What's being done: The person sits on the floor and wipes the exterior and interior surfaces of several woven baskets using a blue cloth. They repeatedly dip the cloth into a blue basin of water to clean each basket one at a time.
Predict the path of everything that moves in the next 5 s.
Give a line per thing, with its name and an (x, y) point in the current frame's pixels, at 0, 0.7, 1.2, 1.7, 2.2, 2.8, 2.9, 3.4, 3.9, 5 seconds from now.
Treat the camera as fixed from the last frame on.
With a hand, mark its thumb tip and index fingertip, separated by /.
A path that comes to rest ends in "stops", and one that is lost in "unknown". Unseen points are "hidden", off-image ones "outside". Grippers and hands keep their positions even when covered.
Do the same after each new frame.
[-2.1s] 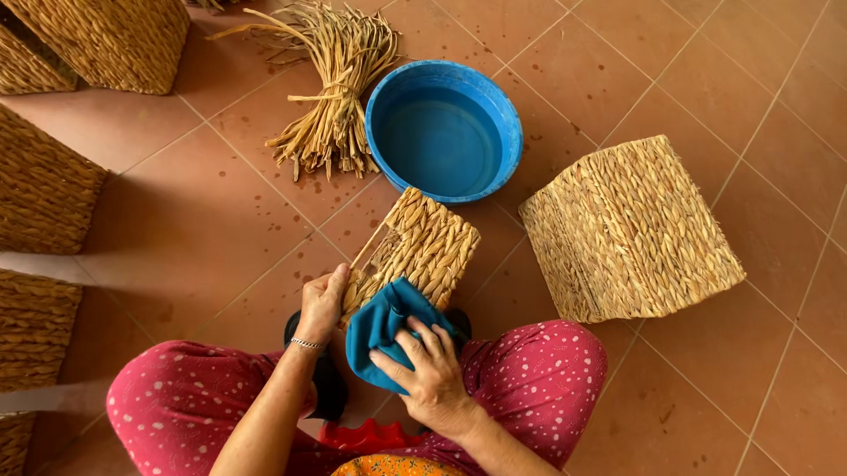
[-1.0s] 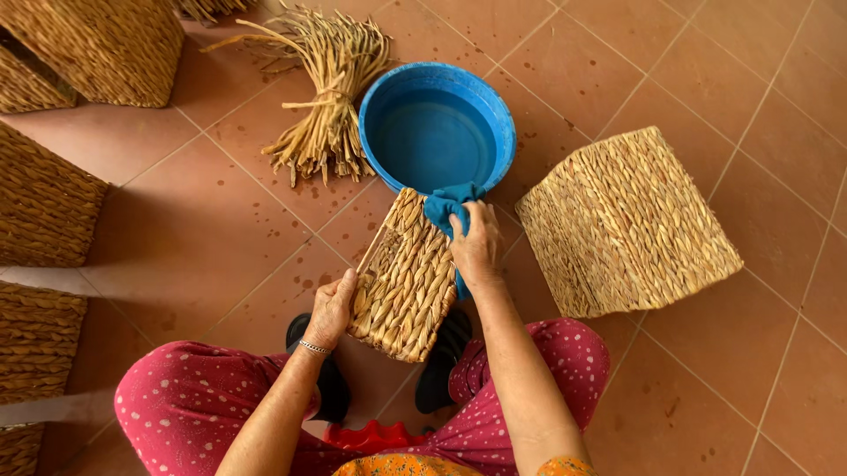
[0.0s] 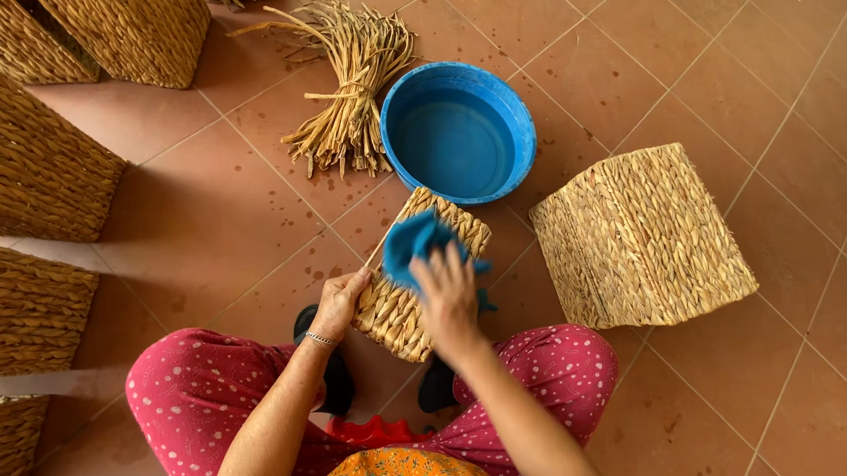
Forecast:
small rectangular woven basket: (418, 275) (412, 271) (413, 274) (417, 285) (398, 328) (384, 325) (399, 306) (403, 293) (391, 293) (399, 288)
blue cloth: (423, 251) (457, 203) (459, 259) (445, 301) (482, 306) (472, 299) (489, 289) (430, 263) (487, 241) (344, 300)
left hand: (363, 269)/(379, 278) (361, 269)/(373, 276) (365, 270)/(377, 281) (361, 269)/(369, 286) (358, 283)/(362, 278) (387, 270)/(379, 278) (364, 268)/(355, 282) (331, 274)/(333, 273) (329, 271)/(325, 291) (306, 264)/(323, 274)
right hand: (414, 285)/(411, 257) (456, 235)/(463, 218) (435, 290)/(453, 259) (424, 340)/(431, 313) (484, 292)/(482, 278) (476, 282)/(479, 275) (494, 277)/(497, 265) (419, 286)/(422, 270) (475, 244)/(480, 233) (329, 369)/(329, 324)

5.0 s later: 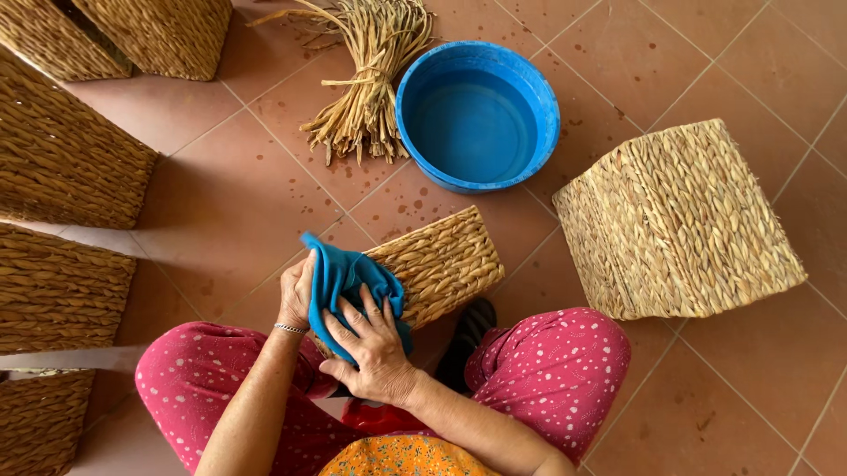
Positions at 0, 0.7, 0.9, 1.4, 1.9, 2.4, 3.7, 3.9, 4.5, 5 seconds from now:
blue cloth: (349, 291) (348, 285) (359, 270) (410, 251) (476, 243) (346, 299) (504, 252) (480, 255) (369, 284) (492, 238)
right hand: (335, 358)/(334, 314) (340, 350)/(343, 316) (363, 328)/(364, 291) (391, 306)/(394, 280) (470, 262)/(483, 241) (349, 357)/(345, 328) (515, 261)/(529, 248) (458, 283)/(484, 260) (348, 333)/(351, 305) (470, 256)/(479, 238)

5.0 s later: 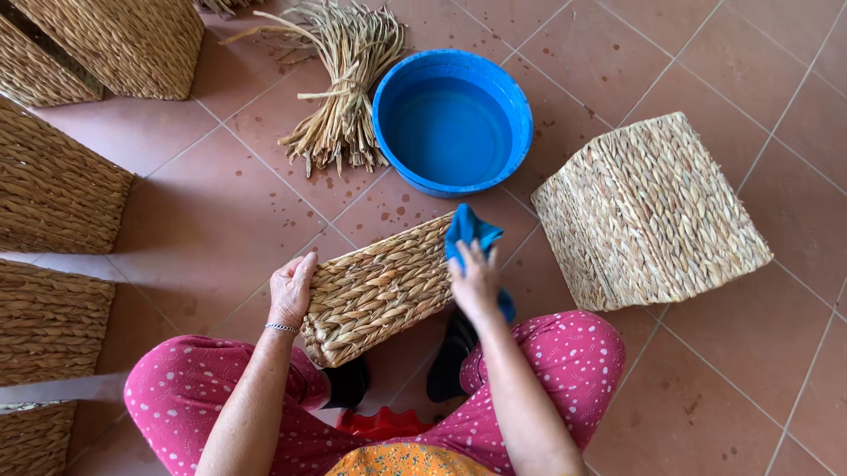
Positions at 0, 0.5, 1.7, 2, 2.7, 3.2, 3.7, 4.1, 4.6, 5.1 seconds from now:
small rectangular woven basket: (389, 287) (396, 292) (398, 292) (401, 293) (387, 307) (375, 304) (383, 300) (380, 303) (392, 298) (390, 294)
blue cloth: (470, 238) (387, 259) (402, 267) (390, 279) (440, 273) (440, 282) (333, 318) (439, 292) (322, 333) (396, 323)
left hand: (312, 254)/(314, 274) (304, 253)/(316, 278) (312, 253)/(318, 279) (315, 256)/(319, 279) (322, 285)/(317, 305) (297, 283)/(309, 306) (277, 289)/(288, 274) (303, 290)/(310, 296) (289, 287)/(320, 288) (301, 294)/(319, 278)
right hand: (450, 256)/(458, 239) (395, 289)/(387, 278) (385, 316)/(388, 291) (390, 320)/(393, 289) (417, 283)/(426, 269) (427, 284)/(428, 268) (298, 342)/(296, 313) (430, 305)/(429, 282) (316, 358)/(314, 329) (399, 309)/(403, 292)

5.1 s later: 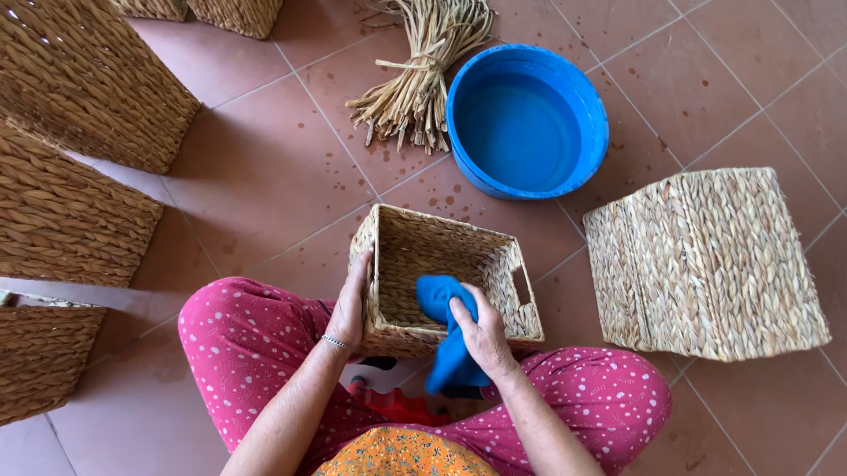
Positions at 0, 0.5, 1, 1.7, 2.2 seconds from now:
blue cloth: (447, 315) (373, 281) (381, 252) (427, 198) (502, 235)
left hand: (361, 264)/(376, 251) (400, 334)/(381, 287) (406, 340)/(376, 283) (411, 343)/(386, 285) (392, 318)/(394, 303)
right hand: (455, 301)/(459, 285) (366, 323)/(361, 298) (378, 291)/(372, 269) (414, 205)/(415, 187) (493, 245)/(495, 229)

